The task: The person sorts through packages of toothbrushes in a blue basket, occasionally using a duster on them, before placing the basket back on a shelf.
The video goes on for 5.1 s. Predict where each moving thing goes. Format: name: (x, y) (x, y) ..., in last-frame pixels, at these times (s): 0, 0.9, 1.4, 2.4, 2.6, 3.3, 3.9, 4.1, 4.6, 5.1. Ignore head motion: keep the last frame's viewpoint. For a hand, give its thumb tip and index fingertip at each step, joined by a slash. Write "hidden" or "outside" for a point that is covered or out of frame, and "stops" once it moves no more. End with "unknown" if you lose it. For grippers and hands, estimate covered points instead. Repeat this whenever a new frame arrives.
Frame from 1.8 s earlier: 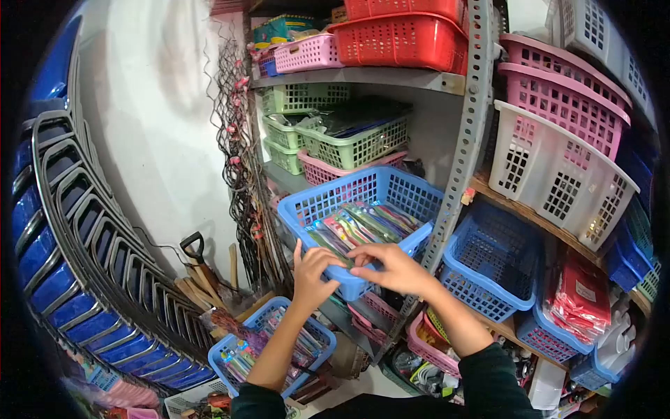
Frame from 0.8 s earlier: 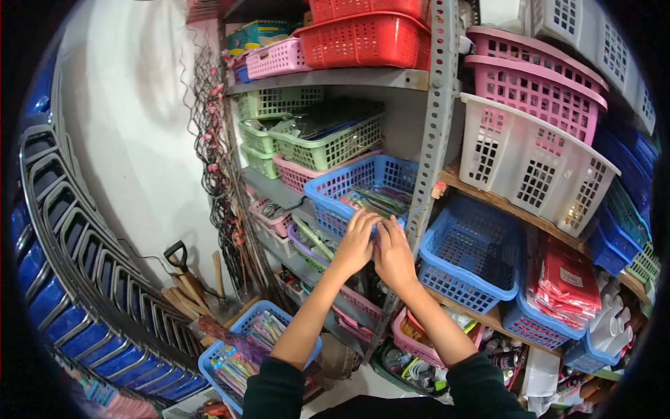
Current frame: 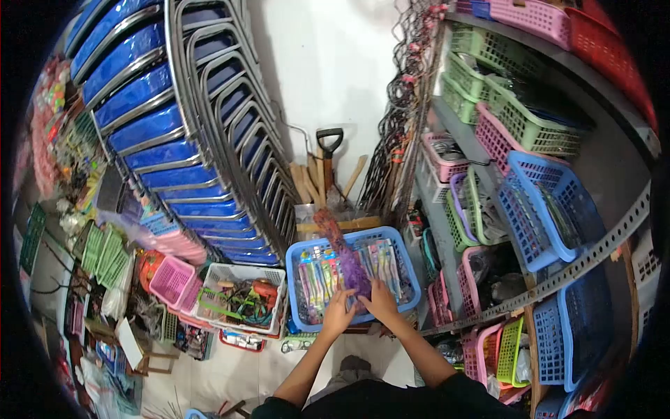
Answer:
purple and brown duster: (344, 255) (345, 253) (348, 257) (327, 221) (333, 259) (328, 294) (326, 256) (363, 234) (352, 253) (337, 272)
bundle of toothbrush packs with teal and yellow top: (331, 274) (313, 279) (303, 272) (288, 265) (277, 254) (275, 250) (291, 261) (302, 267) (310, 270) (312, 257)
left hand: (354, 304)/(352, 292) (331, 303)/(309, 291) (318, 294)/(298, 275) (270, 282)/(276, 263) (264, 280)/(280, 270) (265, 283)/(272, 264) (280, 283)/(279, 266) (292, 286)/(291, 271) (299, 288)/(302, 274) (299, 274)/(306, 259)
right hand: (363, 296)/(370, 280) (367, 298)/(373, 288) (364, 297)/(376, 288) (404, 241)/(399, 223) (406, 241)/(401, 227) (392, 241)/(393, 232) (382, 274)/(380, 265) (366, 288)/(367, 284) (362, 299)/(370, 290) (334, 287)/(326, 273)

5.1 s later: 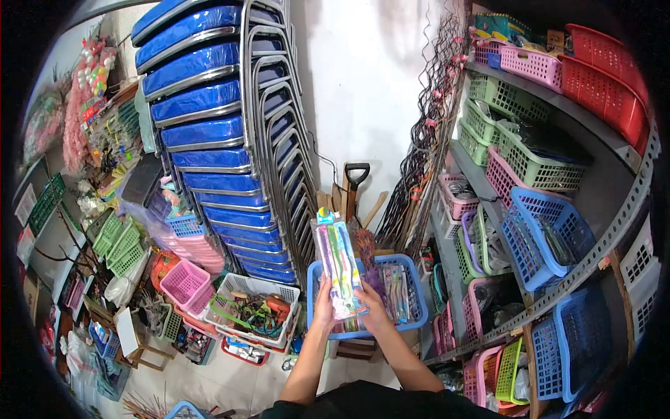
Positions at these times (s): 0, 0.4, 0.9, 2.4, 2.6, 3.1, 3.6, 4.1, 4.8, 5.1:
purple and brown duster: (368, 264) (368, 264) (368, 264) (349, 267) (354, 307) (356, 290) (353, 262) (345, 274) (356, 280) (357, 277)
bundle of toothbrush packs with teal and yellow top: (338, 265) (347, 258) (320, 280) (315, 284) (306, 279) (311, 281) (319, 285) (325, 290) (323, 304) (331, 297)
left hand: (326, 277)/(332, 266) (328, 278)/(331, 263) (310, 281)/(327, 278) (300, 287)/(313, 286) (292, 284)/(313, 283) (299, 289)/(322, 292) (303, 283)/(320, 284) (312, 291)/(323, 292) (313, 306)/(328, 304) (319, 299)/(334, 301)
right hand: (357, 289)/(350, 278) (357, 294)/(364, 270) (351, 301)/(350, 286) (408, 285)/(406, 273) (413, 285)/(406, 273) (413, 282)/(408, 270) (412, 275)/(410, 266) (394, 305)/(393, 290) (365, 324)/(376, 311) (352, 305)/(362, 283)

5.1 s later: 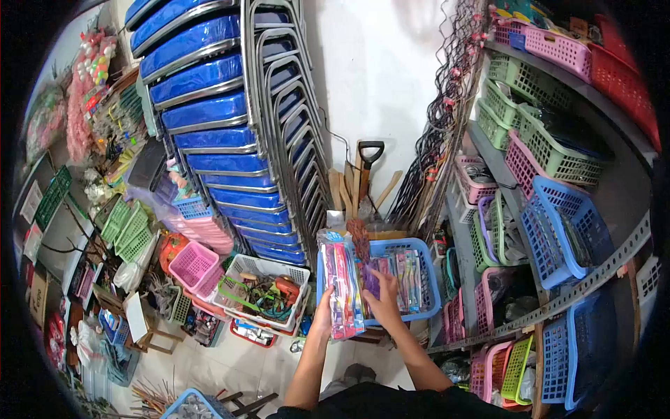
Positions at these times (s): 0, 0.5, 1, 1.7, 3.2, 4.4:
blue plastic basket of toothbrushes: (565, 230) (565, 230) (565, 230) (566, 228) (514, 235) (526, 229)
bundle of toothbrush packs with teal and yellow top: (341, 285) (401, 256) (518, 273) (556, 306) (547, 235) (568, 244)
left hand: (329, 288)/(345, 289) (388, 269)/(405, 267) (485, 279)/(492, 277) (554, 274)/(568, 259) (462, 276)/(450, 264) (493, 272)/(491, 256)
right hand: (364, 294)/(375, 271) (395, 298)/(419, 268) (495, 313)/(514, 291) (545, 352)/(548, 321) (542, 248)/(557, 229) (481, 271)/(500, 256)

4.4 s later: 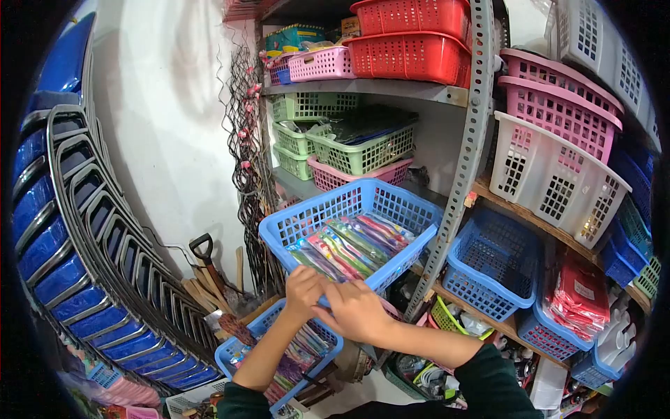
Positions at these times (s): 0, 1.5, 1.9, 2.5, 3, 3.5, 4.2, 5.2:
blue plastic basket of toothbrushes: (352, 238) (400, 209) stops
purple and brown duster: (254, 345) (254, 345) (254, 345) (257, 341) (300, 317) (303, 323) (271, 355) (244, 324)
bundle of pink and green toothbrush packs with blue top: hidden hidden hidden hidden (283, 348) (278, 350) (237, 349) (232, 355)
left hand: (335, 298)/(324, 287) (379, 260)/(383, 238) (295, 357)/(289, 347) (278, 390)/(271, 385) (294, 355)/(287, 363) (291, 356)/(285, 355) (223, 360)/(237, 353) (217, 366)/(236, 356)
right hand: (319, 307)/(326, 286) (389, 266)/(393, 236) (307, 338)/(304, 318) (302, 365)/(295, 349) (339, 348)/(339, 333) (343, 354)/(346, 338) (324, 324)/(319, 315) (306, 303)/(306, 296)

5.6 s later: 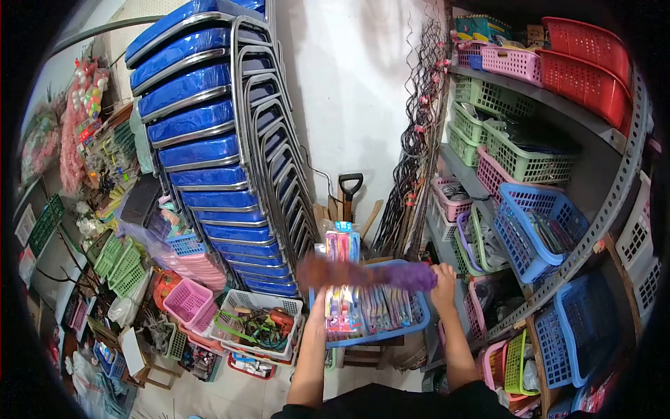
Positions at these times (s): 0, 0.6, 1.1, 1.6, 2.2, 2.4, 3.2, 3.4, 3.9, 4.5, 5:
purple and brown duster: (372, 274) (378, 250) (382, 253) (367, 279) (362, 270) (362, 270) (362, 270) (362, 270) (368, 282) (366, 244) (363, 279)
bundle of pink and green toothbrush packs with blue top: (341, 281) (346, 281) (341, 289) (339, 297) (349, 284) (351, 280) (342, 276) (333, 279) (331, 298) (330, 295) (333, 291)
left hand: (320, 280)/(337, 278) (326, 279)/(345, 279) (327, 293)/(342, 294) (327, 301)/(339, 303) (336, 286)/(353, 286) (342, 284)/(352, 278) (337, 283)/(351, 276) (333, 285)/(344, 281) (324, 299)/(332, 294) (312, 293)/(329, 287) (313, 291)/(326, 285)
right hand: (429, 278)/(430, 271) (433, 274)/(435, 270) (410, 304)/(411, 291) (384, 324)/(392, 314) (376, 289)/(377, 288) (369, 302)/(370, 287) (352, 318)/(350, 307) (349, 323)/(345, 312) (383, 321)/(392, 305) (391, 299)/(395, 289) (424, 292)/(422, 279)

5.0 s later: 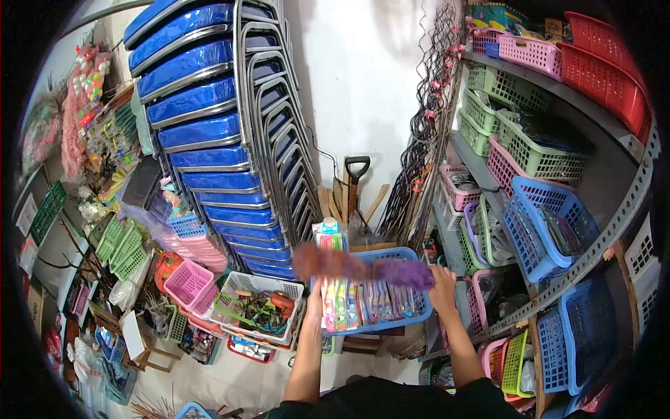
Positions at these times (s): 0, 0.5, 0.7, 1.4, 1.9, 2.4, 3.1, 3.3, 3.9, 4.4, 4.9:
blue plastic basket of toothbrushes: (550, 228) (550, 228) (550, 228) (550, 228) (550, 228) (550, 228) (550, 228) (550, 228) (550, 228) (546, 226) (533, 225)
purple and brown duster: (366, 268) (376, 249) (371, 305) (366, 264) (370, 256) (374, 266) (390, 263) stops
bundle of pink and green toothbrush packs with blue top: (335, 279) (338, 277) (333, 270) (336, 278) (336, 289) (337, 295) (402, 268) (439, 258) (535, 275) (547, 271) (545, 236)
left hand: (315, 278)/(328, 272) (318, 273)/(333, 269) (316, 281)/(330, 275) (313, 277)/(329, 272) (321, 290)/(335, 290) (322, 292)/(336, 291) (390, 267)/(408, 270) (431, 269)/(445, 268) (527, 267)/(534, 244) (540, 270)/(546, 250) (504, 279)/(506, 268)
right hand: (429, 284)/(427, 271) (436, 277)/(433, 269) (424, 281)/(428, 275) (425, 277)/(429, 272) (399, 306)/(404, 297) (387, 317)/(399, 303) (412, 296)/(422, 275) (433, 306)/(459, 274) (513, 321)/(539, 301) (525, 318)/(551, 299) (532, 284)/(556, 259)

